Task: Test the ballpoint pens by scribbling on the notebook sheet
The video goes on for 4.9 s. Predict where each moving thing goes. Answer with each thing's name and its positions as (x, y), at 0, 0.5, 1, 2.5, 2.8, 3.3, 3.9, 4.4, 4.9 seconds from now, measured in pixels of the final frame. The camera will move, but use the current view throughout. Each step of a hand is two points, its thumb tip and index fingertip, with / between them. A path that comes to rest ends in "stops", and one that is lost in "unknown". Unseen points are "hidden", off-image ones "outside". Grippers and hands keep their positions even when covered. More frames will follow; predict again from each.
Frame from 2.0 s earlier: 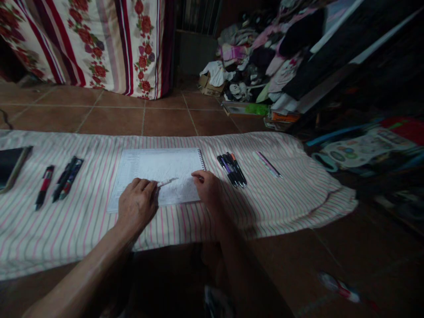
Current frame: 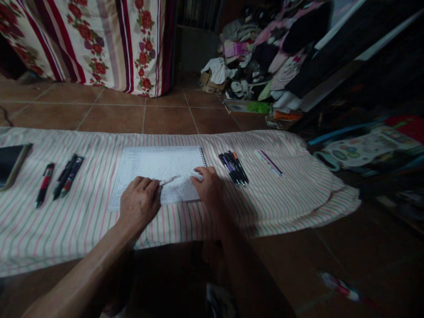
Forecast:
white ballpoint pen with red accent: (162, 183) (161, 183) (161, 184) (156, 183) (156, 183) (159, 183) (162, 186) (159, 185) (142, 181)
thin pen ink refill: hidden hidden hidden hidden hidden hidden hidden (175, 182) (185, 175)
white pen tip section: (197, 176) (195, 175) (182, 183) (190, 181) hidden hidden hidden hidden hidden
left hand: (160, 189)/(160, 187) (159, 188)/(159, 187) (156, 190)/(159, 185) (155, 188)/(154, 185) (156, 188)/(154, 185) (158, 190)/(157, 185) (159, 193)/(162, 185) (156, 191)/(159, 184) (137, 186)/(142, 181)
right hand: (194, 177)/(194, 171) (190, 176)/(188, 169) (175, 182)/(172, 180) (183, 178)/(180, 177) (181, 185)/(180, 182) (184, 177)/(180, 173) (177, 183)/(173, 181) (182, 179)/(179, 180) (201, 174)/(198, 174)

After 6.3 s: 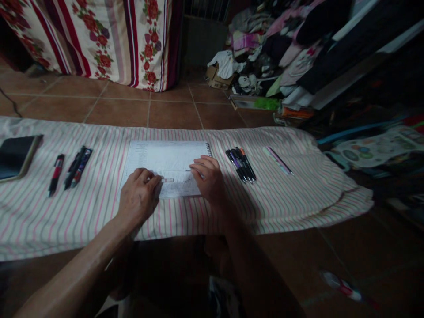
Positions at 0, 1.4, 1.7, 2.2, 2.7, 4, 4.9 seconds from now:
white ballpoint pen with red accent: (162, 180) (165, 173) (158, 172) (160, 169) (157, 170) (157, 174) (167, 177)
thin pen ink refill: (191, 170) (192, 169) (189, 168) (187, 169) (185, 167) (183, 168) (181, 172)
left hand: (158, 183)/(162, 179) (162, 180)/(165, 176) (155, 178)/(157, 173) (158, 173)/(160, 170) (156, 176)/(157, 172) (154, 178)/(156, 175) (167, 180)/(167, 177)
right hand: (193, 169)/(189, 167) (194, 168)/(190, 168) (189, 169)/(186, 169) (187, 171)/(183, 171) (191, 167)/(187, 168) (197, 166)/(193, 168) (186, 168)/(182, 161)

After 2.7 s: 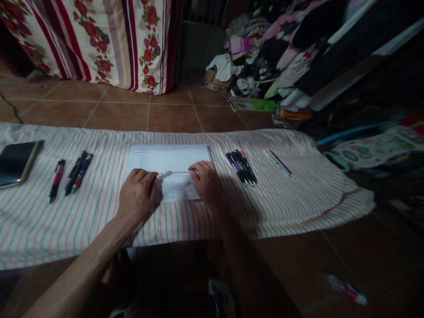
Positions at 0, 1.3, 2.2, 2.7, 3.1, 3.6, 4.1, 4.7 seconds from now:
white ballpoint pen with red accent: (158, 175) (158, 179) (168, 181) stops
left hand: (157, 181)/(158, 176) (155, 182)/(157, 180) (168, 184)/(168, 181) (168, 183)/(169, 181) (165, 183)/(166, 181) (165, 184)/(167, 181) (164, 184)/(166, 182) (166, 187)/(167, 183)
right hand: (192, 171)/(188, 172) (197, 170)/(194, 172) (187, 172)/(183, 165) (192, 171)/(185, 165) (193, 180)/(190, 179) (188, 184)/(186, 184) (190, 177)/(188, 179) (190, 177)/(188, 179)

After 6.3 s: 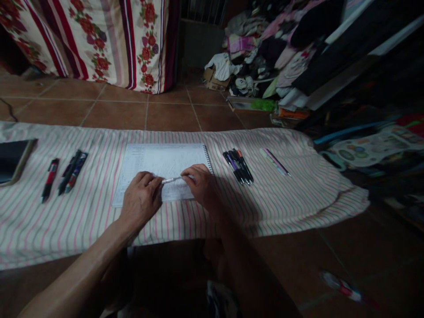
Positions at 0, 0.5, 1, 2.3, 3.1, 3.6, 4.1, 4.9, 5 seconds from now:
white pen tip section: (191, 177) (191, 178) (191, 178) (202, 174) (201, 172) (192, 169) (188, 171) (184, 174) (183, 174)
right hand: (183, 176)/(181, 179) (183, 176)/(180, 179) (181, 178)/(178, 179) (192, 169)/(188, 167) (197, 173)/(196, 168) (192, 170)/(188, 169) (189, 169)/(184, 169) (186, 174)/(180, 171) (185, 175)/(180, 171)

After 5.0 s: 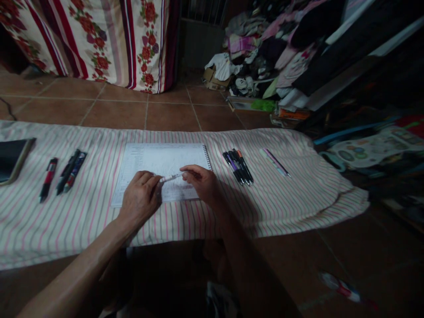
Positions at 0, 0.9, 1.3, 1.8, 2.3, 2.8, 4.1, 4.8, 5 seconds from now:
white pen tip section: (183, 174) (179, 176) (177, 178) stops
right hand: (185, 175)/(180, 171) (183, 177)/(177, 174) (181, 178)/(175, 175) (180, 178)/(175, 176) (177, 177)/(179, 186) (179, 176)/(176, 170) (178, 179)/(176, 177) (178, 178)/(174, 173) (178, 179)/(175, 178)

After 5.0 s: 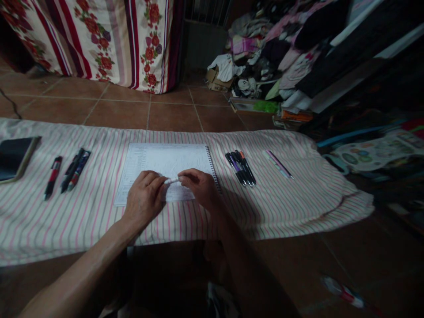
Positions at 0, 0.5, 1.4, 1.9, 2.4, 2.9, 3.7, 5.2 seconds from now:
white pen tip section: (179, 178) (178, 178) (178, 179) (179, 179) (179, 173) (175, 171) hidden hidden
left hand: (167, 184)/(170, 181) (167, 184)/(169, 181) (167, 184)/(169, 180) (168, 184)/(169, 180) (166, 181)/(168, 179) (164, 181)/(166, 178) (149, 175)/(159, 174) (161, 203)/(166, 190)
right hand: (180, 179)/(177, 178) (180, 179)/(177, 177) (180, 178)/(178, 177) (180, 178)/(178, 176) (179, 174)/(178, 168) (177, 177)/(172, 164) (181, 171)/(176, 161) (167, 170)/(165, 159)

